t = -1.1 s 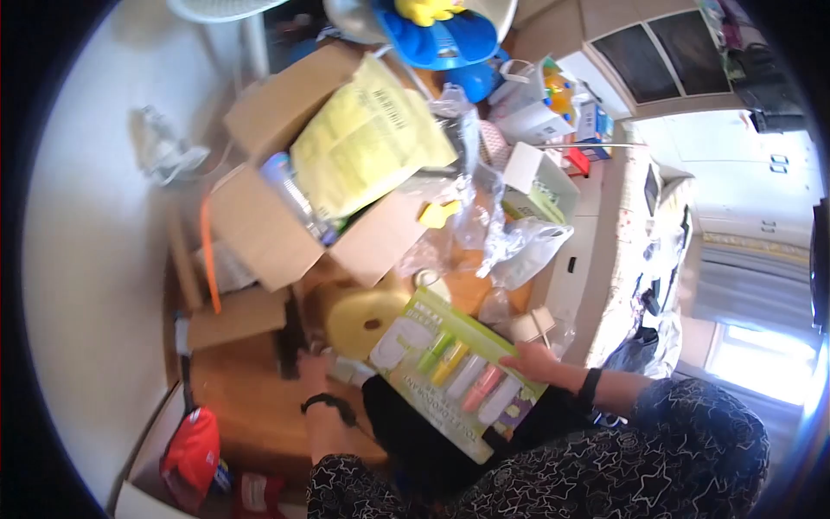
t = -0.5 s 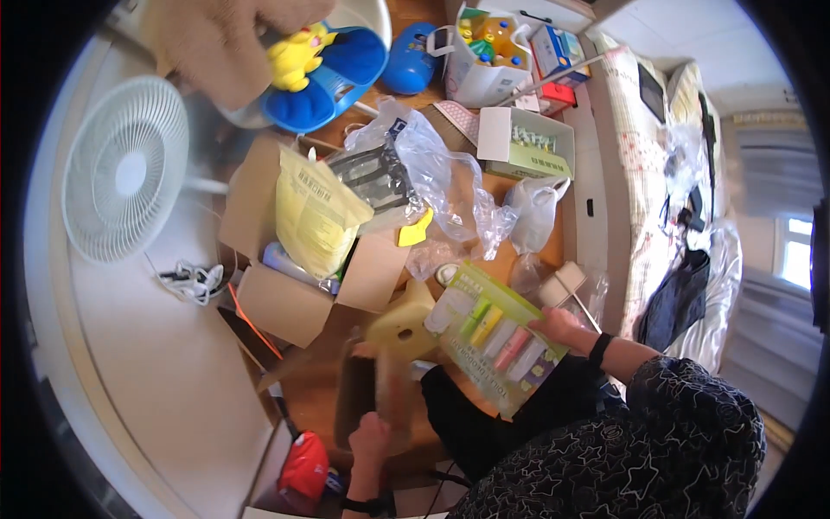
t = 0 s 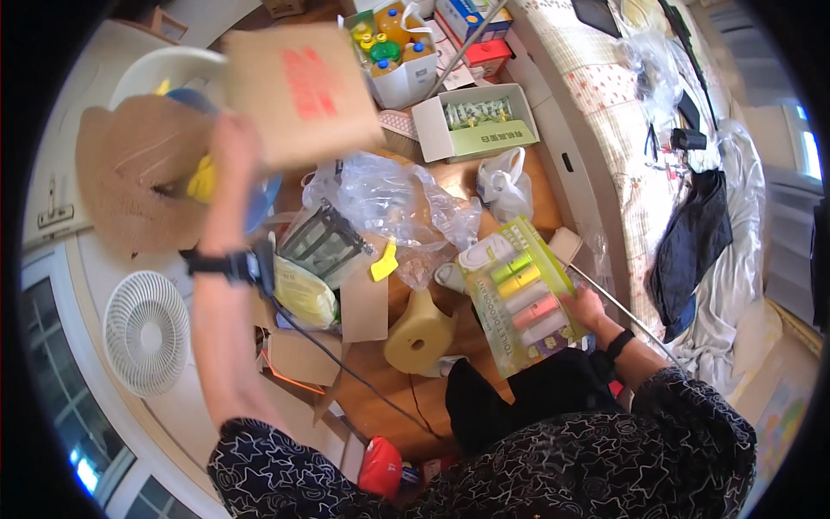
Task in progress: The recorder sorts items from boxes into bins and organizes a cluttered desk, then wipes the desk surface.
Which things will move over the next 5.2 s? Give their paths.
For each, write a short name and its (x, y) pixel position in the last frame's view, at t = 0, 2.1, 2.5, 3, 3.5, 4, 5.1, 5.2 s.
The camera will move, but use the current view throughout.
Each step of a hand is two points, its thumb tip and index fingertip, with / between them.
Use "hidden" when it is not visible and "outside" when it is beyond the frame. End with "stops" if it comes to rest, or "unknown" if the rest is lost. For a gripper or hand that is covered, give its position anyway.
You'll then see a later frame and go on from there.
green toilet deodorant pack: (521, 296) (589, 162) (560, 183) (559, 178) (559, 184) (534, 168) (418, 64) (416, 56)
clear plastic bag with white label: (434, 234) (429, 192) (473, 240) (456, 251) (468, 273) (475, 295) (444, 353) (444, 351)
yellow wrapper scrap: (385, 262) (385, 262) (385, 262) (428, 243) (451, 284) hidden (429, 373) (428, 372)
left hand: (244, 117)/(237, 122) (430, 228)/(429, 230) (442, 259)/(422, 250) (429, 256)/(418, 250) (451, 299)/(448, 288) (456, 324)/(458, 310) (437, 373)/(426, 368) (434, 370)/(424, 365)
right hand: (561, 298)/(573, 299) (642, 209)/(638, 208) (619, 223)/(614, 224) (634, 219)/(631, 220) (615, 222)/(609, 222) (586, 195)/(585, 199) (469, 65)/(476, 74) (480, 52)/(489, 59)

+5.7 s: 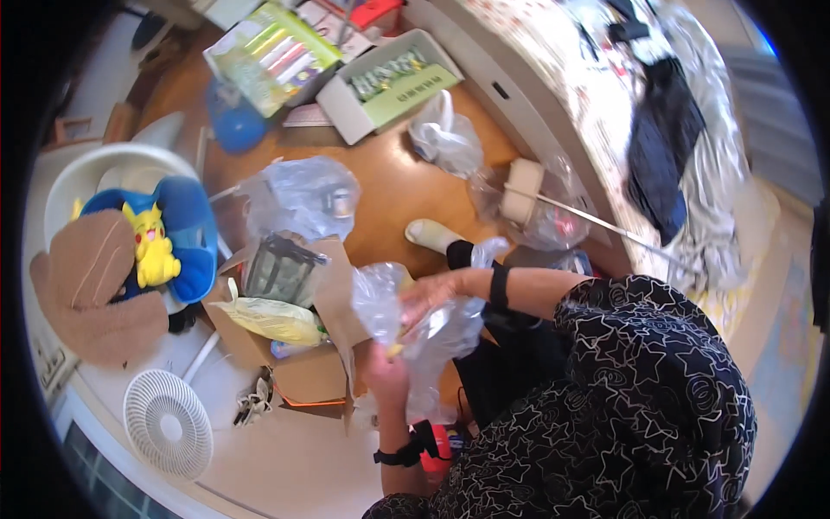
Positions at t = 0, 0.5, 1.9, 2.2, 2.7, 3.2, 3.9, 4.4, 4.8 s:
clear plastic bag with white label: (421, 324) (427, 366) (547, 265) stops
yellow wrapper scrap: (394, 349) (428, 356) (554, 249) hidden hidden hidden hidden hidden hidden
beige long-handled dustpan: (521, 191) (521, 191) (521, 191) (521, 191) (511, 180) (473, 191) (404, 196) (395, 177) (395, 176)
large water bottle with red handle: (560, 227) (560, 227) (560, 227) (560, 227) (560, 227) (542, 200) (541, 204) (531, 202) (529, 204)
left hand: (395, 349)/(390, 342) (434, 360)/(417, 353) (510, 247)/(501, 236) (532, 214)/(536, 196) (550, 207)/(555, 196) (492, 191)/(486, 190) (388, 207)/(387, 215) (354, 243)/(350, 248) (402, 249)/(391, 254)
right hand: (405, 314)/(384, 317) (457, 389)/(430, 354) (543, 264)/(558, 262) (521, 255)/(526, 252) (548, 253)/(548, 252) (545, 197)/(546, 188) (554, 229)/(554, 222) (541, 213)/(551, 203) (542, 219)/(549, 204)

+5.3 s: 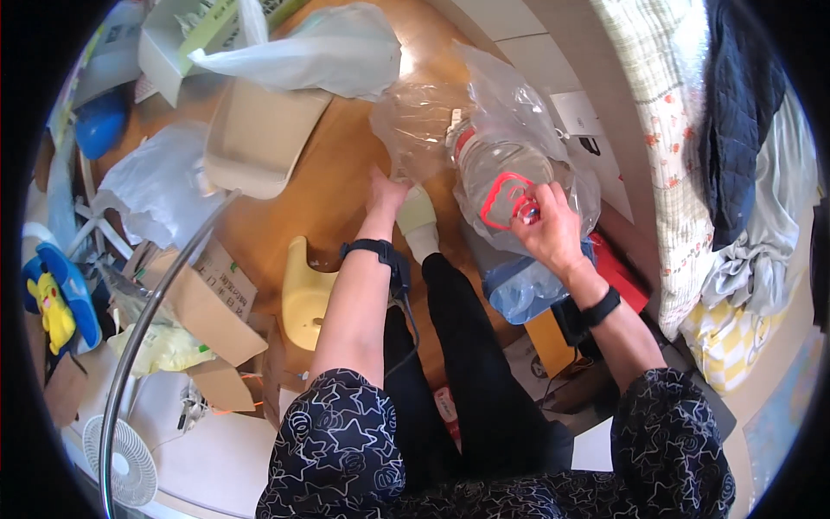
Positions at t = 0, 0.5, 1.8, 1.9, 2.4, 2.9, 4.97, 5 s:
large water bottle with red handle: (499, 179) (474, 296) (494, 105) stops
large torn clear plastic bag: (467, 136) (411, 152) (284, 259) (293, 258) (352, 259) (394, 514) (548, 258) (550, 259)
left hand: (406, 178)/(376, 165) (285, 237)/(283, 231) (245, 337)/(243, 328) (260, 329)/(259, 320) (359, 313)/(363, 303) (291, 397)/(292, 347) (501, 289)/(501, 260) (499, 287)/(499, 256)
right hand: (523, 216)/(531, 196) (534, 396)/(547, 373) (531, 156)/(584, 129) (490, 217)/(529, 193) (331, 281)/(335, 258) (345, 423)/(326, 406) (515, 261)/(524, 252) (519, 268)/(532, 254)

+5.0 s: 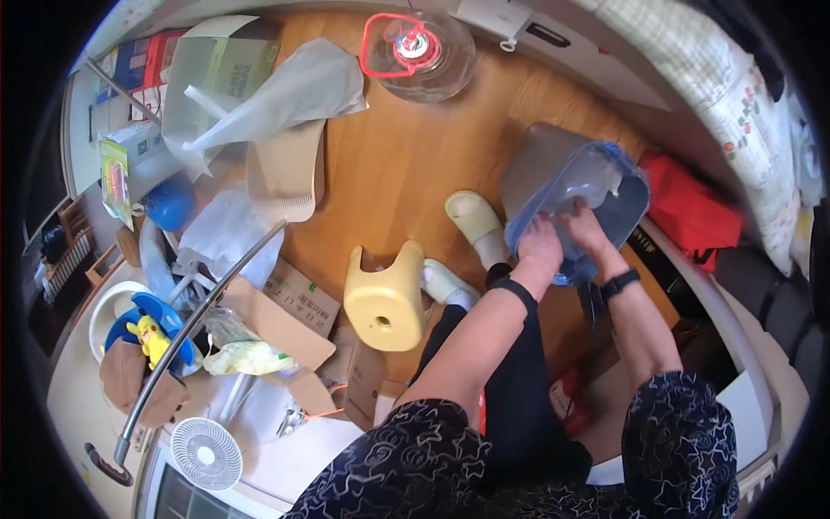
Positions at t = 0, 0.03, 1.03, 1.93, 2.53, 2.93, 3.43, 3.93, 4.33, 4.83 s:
white plastic shopping bag with teal items: (292, 93) (292, 93) (292, 93) (271, 93) (201, 105) (194, 195) (274, 426) outside outside outside
left hand: (551, 248)/(542, 215) (549, 247)/(539, 212) (353, 334)/(346, 315) (338, 395)/(338, 383) (153, 238)/(192, 222) (136, 332)/(140, 313) outside outside outside outside
right hand: (562, 212)/(575, 200) (566, 219)/(582, 199) (566, 224)/(576, 194) (230, 151)/(220, 129) (150, 219)/(143, 213) (148, 367)/(154, 351) (319, 386)/(303, 333) outside outside unknown

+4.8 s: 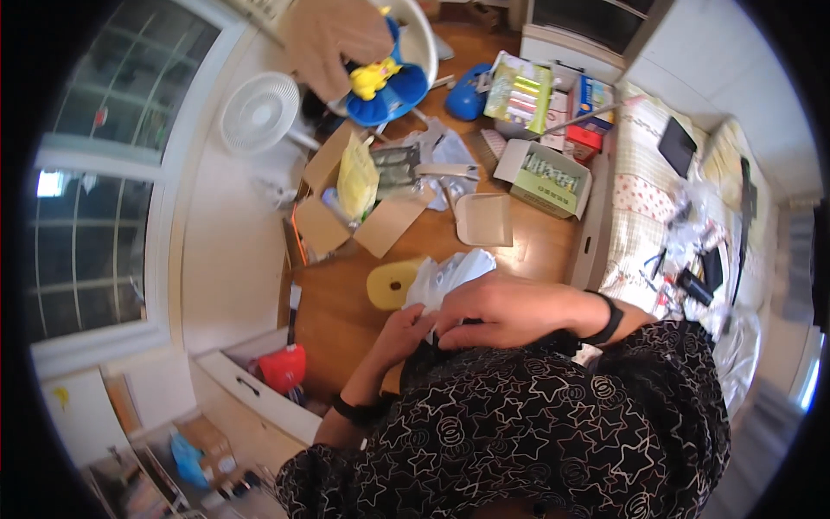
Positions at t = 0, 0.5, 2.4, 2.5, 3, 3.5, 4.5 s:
white plastic shopping bag with teal items: (447, 279) (424, 296) (577, 113) (577, 93) (569, 91) stops
left hand: (435, 320)/(432, 324) (447, 327)/(439, 332) (403, 317)/(396, 309) (406, 325)/(398, 318) (406, 339)/(396, 332) (401, 348)/(392, 343) (331, 337)/(332, 338)
right hand: (449, 349)/(443, 336) outside (598, 92)/(598, 104) (593, 55)/(595, 66) (607, 95)/(606, 91) (564, 231)/(566, 231) (356, 254)/(360, 254)

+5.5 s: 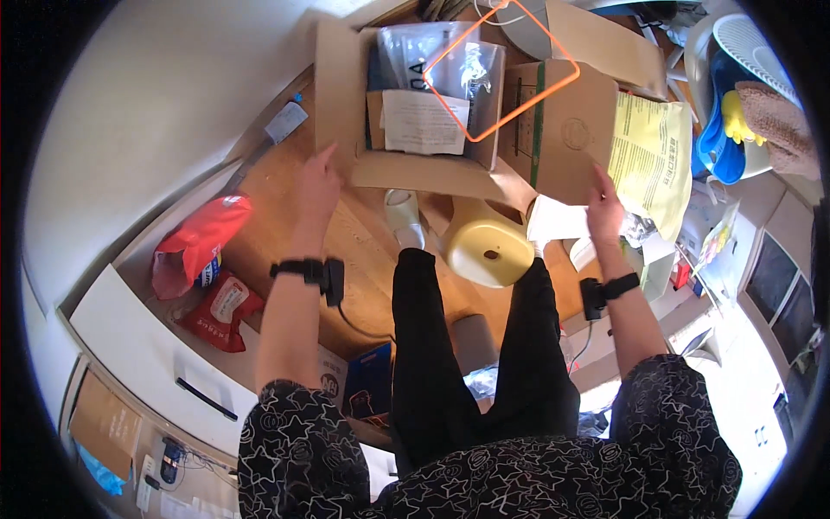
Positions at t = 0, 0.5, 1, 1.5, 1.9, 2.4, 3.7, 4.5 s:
open cardboard box with dark blue packs: (421, 117) (382, 171) (380, 164) (388, 178) stops
orange rectangular frame: (501, 71) (501, 71) (501, 71) (501, 71) (407, 165) (412, 220) (390, 218) (417, 182)
frosted plastic bag with black lettering: (438, 62) (438, 62) (438, 62) (438, 62) (372, 131) (371, 181) (360, 158) (393, 118)
white printed paper sheet: (424, 123) (424, 123) (424, 123) (424, 123) (392, 171) hidden (378, 202) (393, 178)
left hand: (331, 168)/(334, 145) (318, 248)/(316, 235) (341, 228)/(331, 224) (355, 228)/(348, 210) (372, 157)/(361, 135) (377, 201)/(376, 178) (370, 206)/(369, 199) (378, 183)/(376, 148)
right hand: (591, 193)/(593, 165) (472, 159)/(505, 133) (512, 143)/(533, 138) (491, 110)/(500, 110) (409, 137)/(398, 113) (423, 235)/(394, 207) (403, 189)/(399, 183) (414, 132)/(414, 132)

